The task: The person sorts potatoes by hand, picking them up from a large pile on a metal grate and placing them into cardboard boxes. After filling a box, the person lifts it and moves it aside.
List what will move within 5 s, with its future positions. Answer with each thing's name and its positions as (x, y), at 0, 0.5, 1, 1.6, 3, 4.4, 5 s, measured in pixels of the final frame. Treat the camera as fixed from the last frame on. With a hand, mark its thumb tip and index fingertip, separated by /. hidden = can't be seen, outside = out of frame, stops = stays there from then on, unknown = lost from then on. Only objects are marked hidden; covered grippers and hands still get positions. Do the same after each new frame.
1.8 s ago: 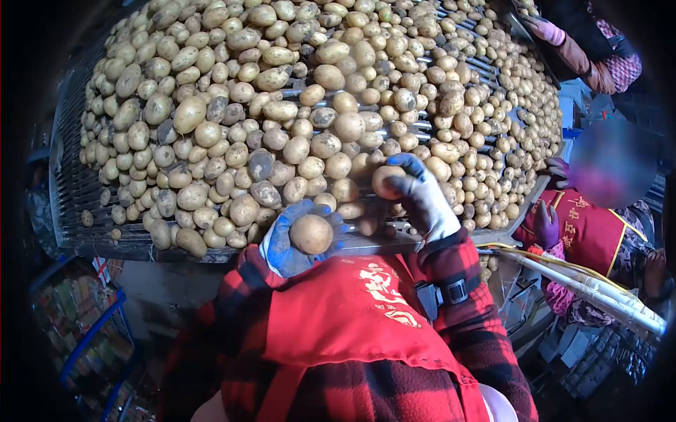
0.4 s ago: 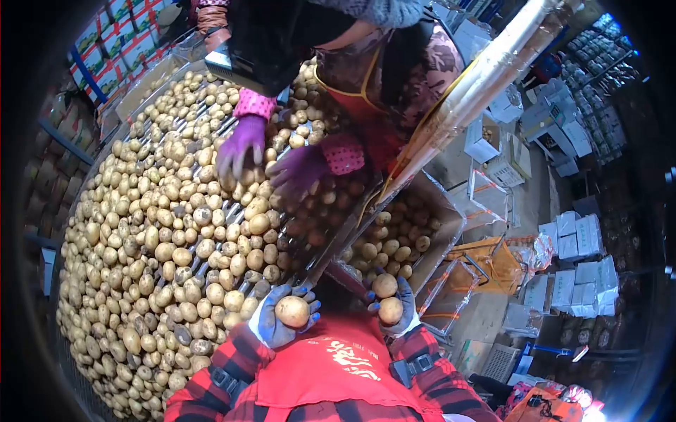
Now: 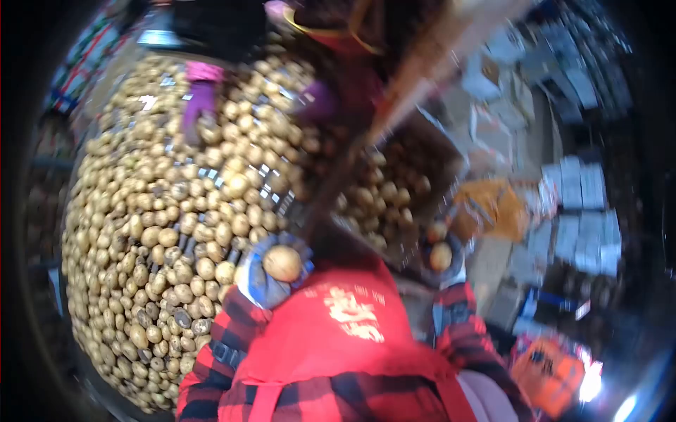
large round potato: (282, 263) (326, 247) (459, 240) hidden hidden hidden hidden
pair of potatoes: hidden hidden hidden hidden (170, 246) (430, 192) hidden
left hand: (269, 238)/(286, 237) (316, 227)/(336, 222) (319, 249)/(341, 233) (243, 273)/(259, 262) (204, 320)/(208, 305) (268, 255)/(279, 245) (270, 254)/(280, 245)
right hand: (449, 239)/(435, 230) (458, 225)/(462, 213) (459, 240)/(463, 229) (307, 236)/(298, 217) (170, 252)/(170, 246) (427, 195)/(429, 180) (362, 221)/(364, 200)

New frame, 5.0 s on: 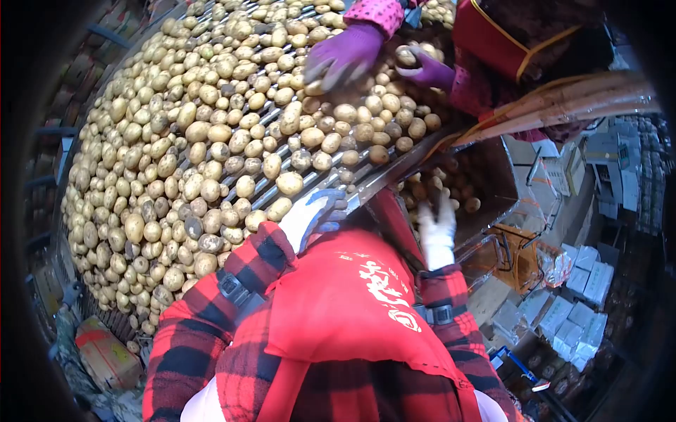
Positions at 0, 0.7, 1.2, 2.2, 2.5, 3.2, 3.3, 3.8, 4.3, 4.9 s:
left hand: (331, 198)/(340, 195) (281, 225)/(299, 218) (251, 172)/(269, 168) (307, 197)/(305, 165) (311, 201)/(308, 167) (295, 189)/(298, 178) (263, 168)/(262, 157) (218, 148)/(202, 132) (226, 151)/(211, 134) (267, 120)/(259, 94)
right hand: (424, 208)/(433, 190) (291, 190)/(274, 183) (431, 181)/(434, 168) (359, 191)/(355, 169) (360, 191)/(357, 170) (273, 139)/(260, 118) (250, 134)/(234, 114) (210, 96)/(202, 84) (273, 135)/(267, 109) (292, 144)/(280, 125)

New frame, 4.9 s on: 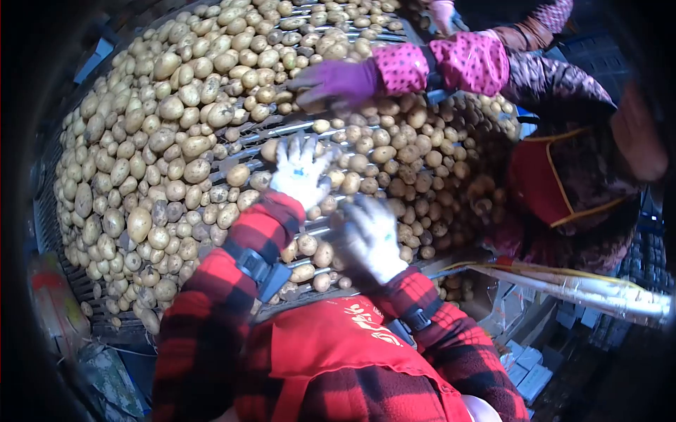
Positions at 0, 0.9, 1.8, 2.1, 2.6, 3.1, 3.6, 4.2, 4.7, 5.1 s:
handful of small potatoes: hidden hidden (269, 178) (260, 185) (259, 172) (248, 157) (244, 172) (231, 161) (226, 162) (229, 175)
left hand: (326, 183)/(329, 150) (270, 185)/(281, 172) (261, 155)/(278, 145) (256, 162)/(270, 153) (256, 160)/(273, 139) (236, 143)/(245, 135) (237, 152)/(251, 136) (220, 145)/(238, 127) (199, 155)/(222, 131) (203, 165)/(227, 142)
right hand: (347, 231)/(346, 210) (281, 108)/(291, 102) (284, 124)/(279, 116) (281, 99)/(284, 94) (330, 97)/(329, 85) (271, 90)/(274, 85) (253, 97)/(258, 93) (275, 77)/(280, 67) (250, 101)/(248, 96) (265, 106)/(262, 100)

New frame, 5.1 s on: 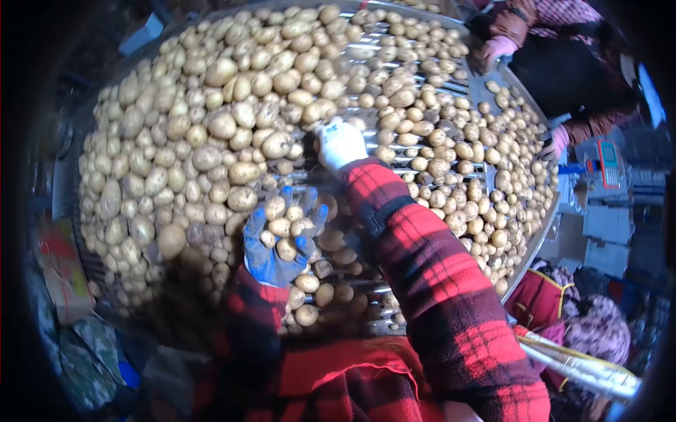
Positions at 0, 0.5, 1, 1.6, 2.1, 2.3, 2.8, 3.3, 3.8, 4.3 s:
handful of small potatoes: (284, 226) (323, 256) (401, 313) (429, 333) (453, 350) (467, 388) (486, 411) hidden hidden hidden
left hand: (256, 208)/(286, 189) (313, 235)/(342, 228) (410, 318)/(420, 296) (437, 330)/(449, 305) (475, 330)/(477, 306) (455, 337)/(467, 322) (427, 345)/(455, 329) (433, 351)/(457, 334) (390, 342)/(408, 322) (359, 345)/(377, 328)
right hand: (324, 144)/(321, 135) (397, 288)/(401, 258) (383, 319)/(416, 296) (426, 329)/(428, 316) (473, 346)/(466, 339) (477, 387)/(476, 381) (491, 418)/(485, 416) (512, 373)/(512, 365) (422, 353)/(432, 340) (402, 273)/(418, 254)

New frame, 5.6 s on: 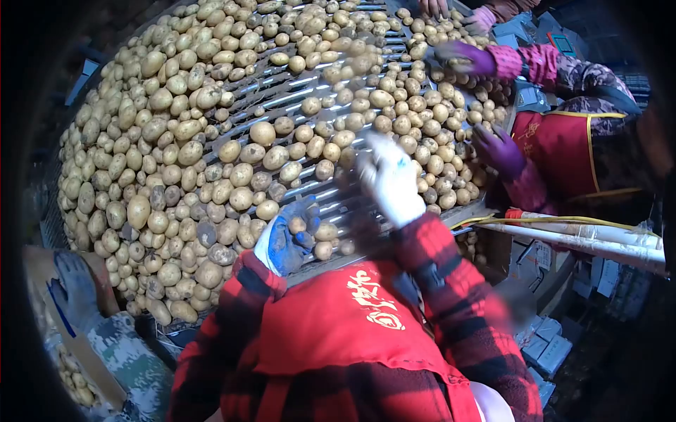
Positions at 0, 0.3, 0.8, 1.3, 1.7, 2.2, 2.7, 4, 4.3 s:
few small potatoes: (297, 225) (299, 225) (313, 200) (316, 200) (313, 184) (308, 152) hidden hidden hidden
left hand: (295, 208)/(309, 200) (308, 213)/(314, 192) (314, 176)/(326, 168) (323, 181)/(339, 175) (322, 171)/(339, 154) (308, 125)/(328, 120) (412, 228)/(428, 218) (341, 197)/(351, 186) (315, 135)/(342, 126)
right hand: (356, 164)/(359, 140) (368, 149)/(370, 148) (344, 139)/(341, 128) (400, 154)/(408, 135) (388, 170)/(401, 147) (386, 173)/(403, 150) (427, 209)/(412, 197) (376, 69)/(380, 56) (388, 58)/(377, 56)

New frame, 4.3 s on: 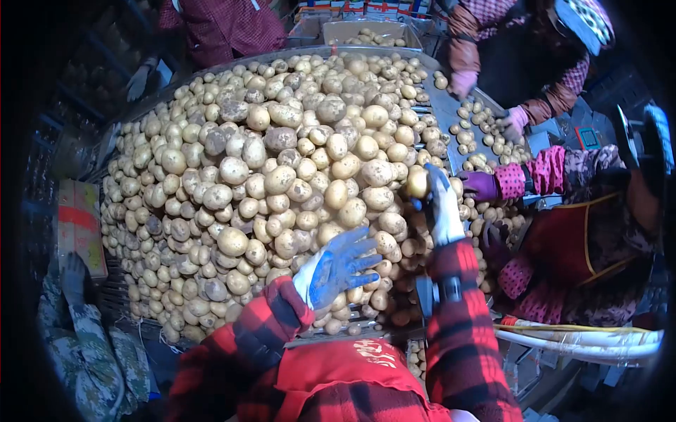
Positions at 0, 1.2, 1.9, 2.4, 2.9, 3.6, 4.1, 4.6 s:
three large potatoes: (418, 184) (301, 274) (280, 298) (243, 327) (357, 357) hidden hidden hidden
pair of large potatoes: hidden hidden (348, 219) (384, 309) (410, 375) hidden hidden hidden
left hand: (345, 241)/(369, 235) (267, 247)/(318, 242) (248, 266)/(294, 256) (223, 296)/(254, 293) (339, 345)/(354, 347) (454, 393)/(447, 392) (367, 330)/(380, 327) (348, 285)/(369, 284)
right hand: (420, 176)/(413, 170) (339, 259)/(345, 222) (343, 194)/(334, 193) (234, 253)/(226, 234) (423, 374)/(422, 341) outside/(448, 421) (414, 292)/(426, 269) (372, 277)/(378, 244)

